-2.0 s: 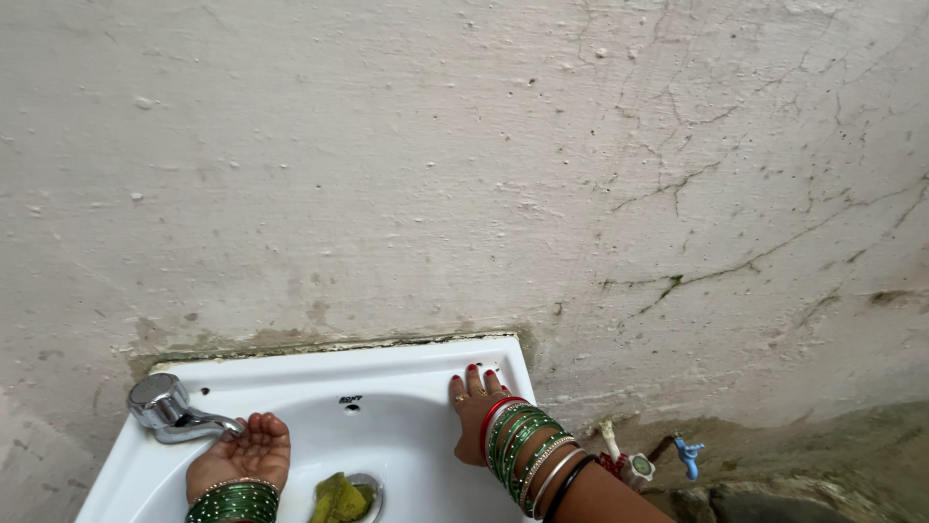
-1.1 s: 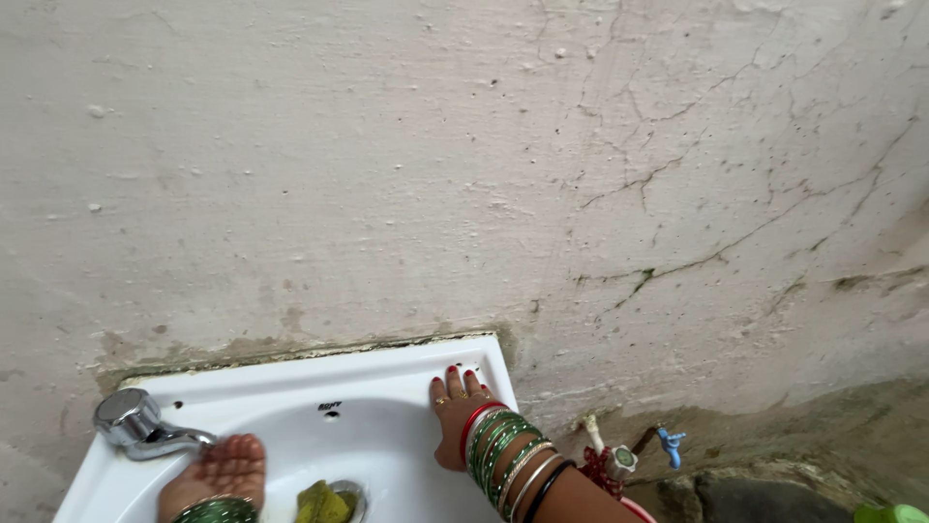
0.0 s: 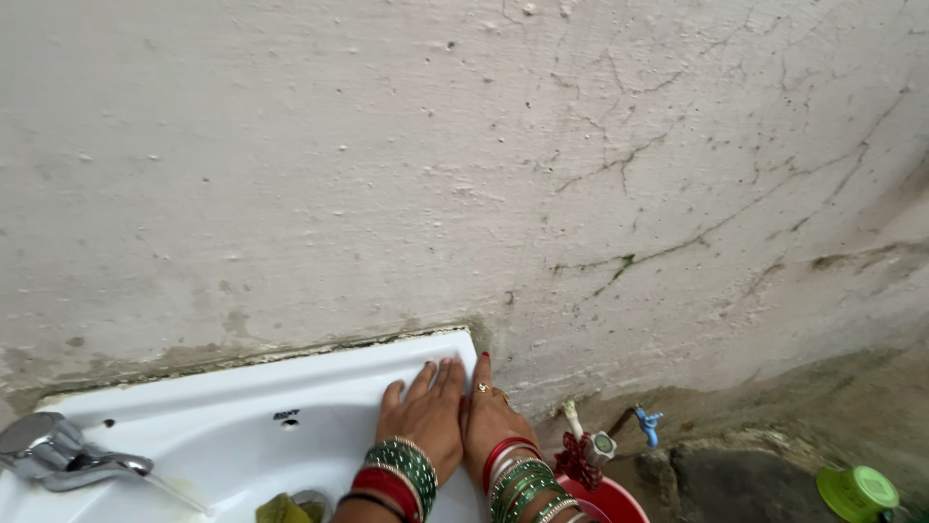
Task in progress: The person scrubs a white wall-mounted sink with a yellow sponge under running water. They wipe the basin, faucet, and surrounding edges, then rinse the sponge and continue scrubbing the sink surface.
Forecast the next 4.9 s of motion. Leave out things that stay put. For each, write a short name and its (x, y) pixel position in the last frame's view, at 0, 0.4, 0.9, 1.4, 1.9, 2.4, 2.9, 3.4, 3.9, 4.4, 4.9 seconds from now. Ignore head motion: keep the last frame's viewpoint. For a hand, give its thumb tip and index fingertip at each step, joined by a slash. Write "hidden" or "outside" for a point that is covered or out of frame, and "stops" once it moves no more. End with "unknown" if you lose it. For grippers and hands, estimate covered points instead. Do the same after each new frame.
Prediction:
left hand: (449, 415)/(448, 362) (449, 409)/(452, 359) (445, 432)/(441, 371) (372, 417)/(339, 382) (413, 422)/(396, 376) (486, 513)/(472, 442) (493, 481)/(471, 409) (492, 510)/(471, 441) outside outside outside
right hand: (465, 398)/(493, 353) (464, 398)/(492, 350) (469, 393)/(495, 348) (469, 393)/(493, 352) (471, 389)/(495, 347) (474, 382)/(486, 347) (476, 386)/(489, 347) (473, 390)/(487, 348) (470, 404)/(485, 351) (477, 435)/(486, 366) outside

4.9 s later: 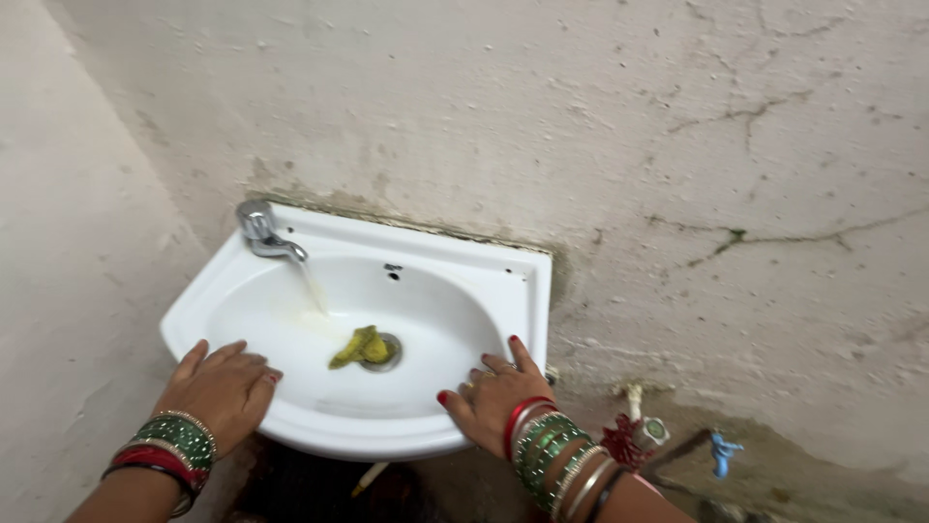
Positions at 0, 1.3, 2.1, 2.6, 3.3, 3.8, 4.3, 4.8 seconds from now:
yellow sponge: (361, 347) (361, 347) (361, 347) (361, 347) (361, 347) (361, 347) (379, 335) (332, 315)
left hand: (270, 373)/(283, 370) (208, 314)/(210, 347) (235, 349)/(233, 319) (290, 400)/(284, 408) (393, 421)/(403, 425) (408, 414)/(418, 393) (342, 331)/(359, 315) (319, 343)/(334, 333)
right hand: (444, 394)/(467, 395) (348, 460)/(356, 413) (301, 409)/(341, 397) (306, 371)/(349, 409) (390, 354)/(417, 369) (392, 346)/(418, 382) (398, 345)/(428, 371) (399, 345)/(430, 370)

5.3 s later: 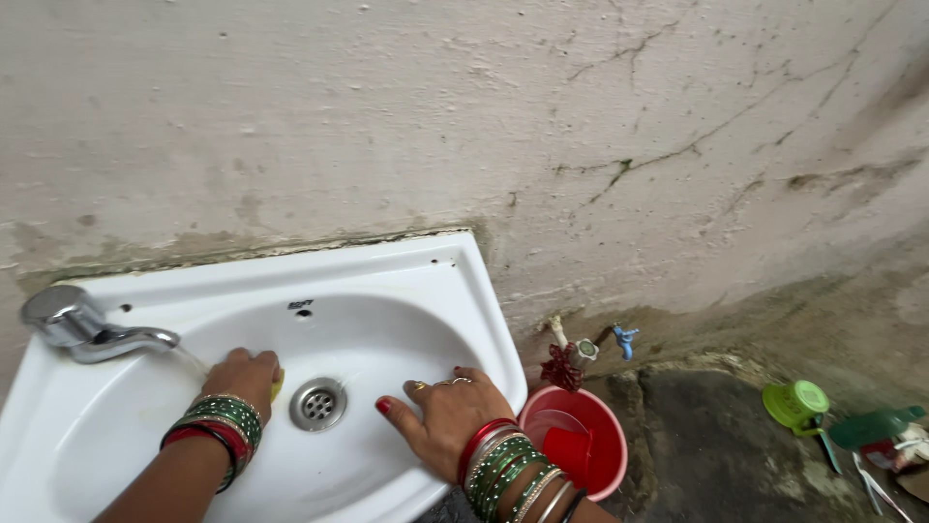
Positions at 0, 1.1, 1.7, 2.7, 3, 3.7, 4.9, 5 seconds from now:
yellow sponge: (274, 382) (307, 406) (265, 356) (260, 365) (280, 357) (304, 357) hidden hidden
left hand: (271, 392)/(282, 377) (299, 426)/(306, 400) (21, 322)/outside (44, 319)/outside (168, 368)/(193, 359) (228, 253)/(254, 258) (119, 320)/(122, 338) (149, 313)/(155, 326)
right hand: (385, 400)/(411, 396) (369, 382)/(383, 387) (273, 338)/(266, 329) (248, 342)/(254, 331) (272, 335)/(270, 322) (290, 317)/(279, 327) (344, 318)/(368, 298) (370, 334)/(377, 294)

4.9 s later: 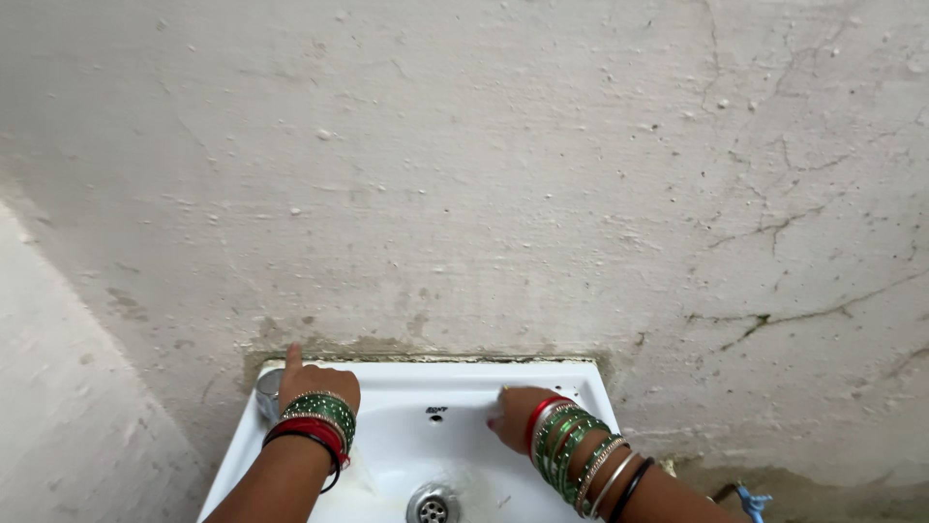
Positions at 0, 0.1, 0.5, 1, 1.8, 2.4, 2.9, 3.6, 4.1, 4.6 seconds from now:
yellow sponge: hidden hidden (460, 439) (355, 451) (370, 375) (407, 383) (434, 378) (433, 374) (540, 380) (535, 404)
left hand: (332, 394)/(328, 407) (348, 391)/(347, 401) (430, 435)/(442, 429) (337, 428)/(353, 440) (364, 378)/(364, 369) (398, 395)/(394, 387) (440, 381)/(421, 384) (424, 382)/(424, 383) (524, 390)/(536, 390) (512, 423)/(529, 409)
right hand: (494, 426)/(510, 410) (512, 445)/(517, 406) (511, 456)/(517, 398) (510, 458)/(516, 397) (514, 457)/(516, 397) (524, 451)/(517, 395) (523, 448)/(515, 391) (565, 464)/(564, 397) (565, 452)/(590, 382) (559, 453)/(603, 378)

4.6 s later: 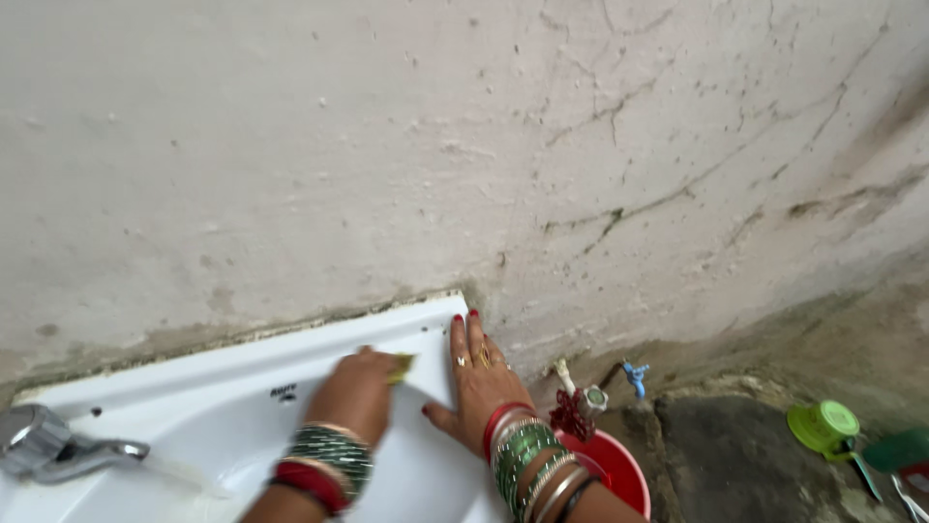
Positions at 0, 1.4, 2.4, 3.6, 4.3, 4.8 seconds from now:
yellow sponge: (398, 366) (308, 489) stops
left hand: (379, 392)/(398, 370) outside outside outside outside (438, 522)/outside
right hand: (429, 414)/(466, 318) outside outside outside/(403, 499) (526, 457)/(458, 427) (508, 435)/(467, 412)

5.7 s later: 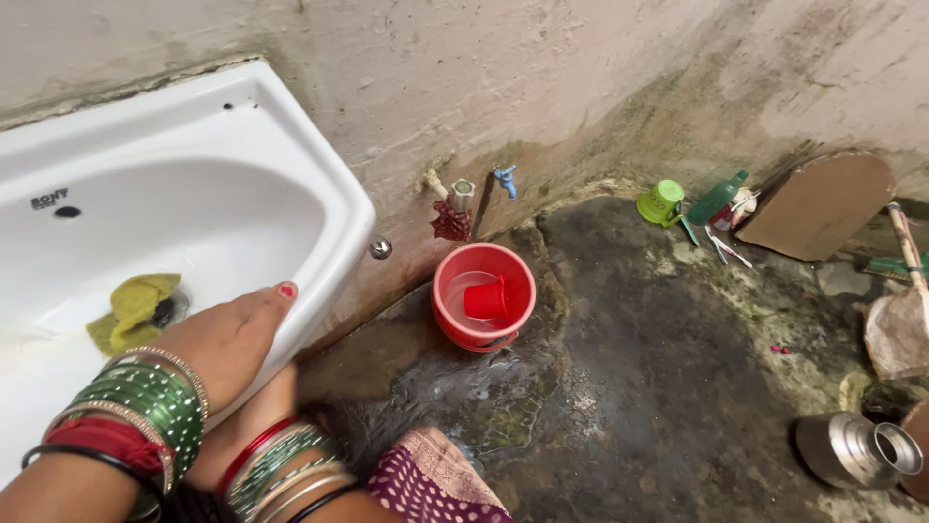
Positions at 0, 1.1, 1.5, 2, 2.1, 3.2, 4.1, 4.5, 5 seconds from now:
left hand: (286, 286)/(282, 305) (287, 300)/(275, 307) (285, 305)/(274, 309) (291, 318)/(276, 312) (282, 321)/(271, 315) outside outside/(30, 185) outside (56, 159)/(93, 171)
right hand: (288, 307)/(196, 310) (334, 212)/(353, 142) (333, 175)/(340, 126) (294, 143)/(278, 94) (290, 150)/(273, 104) (290, 210)/(283, 141) (314, 164)/(330, 138) (289, 158)/(313, 142) (285, 140)/(309, 128)

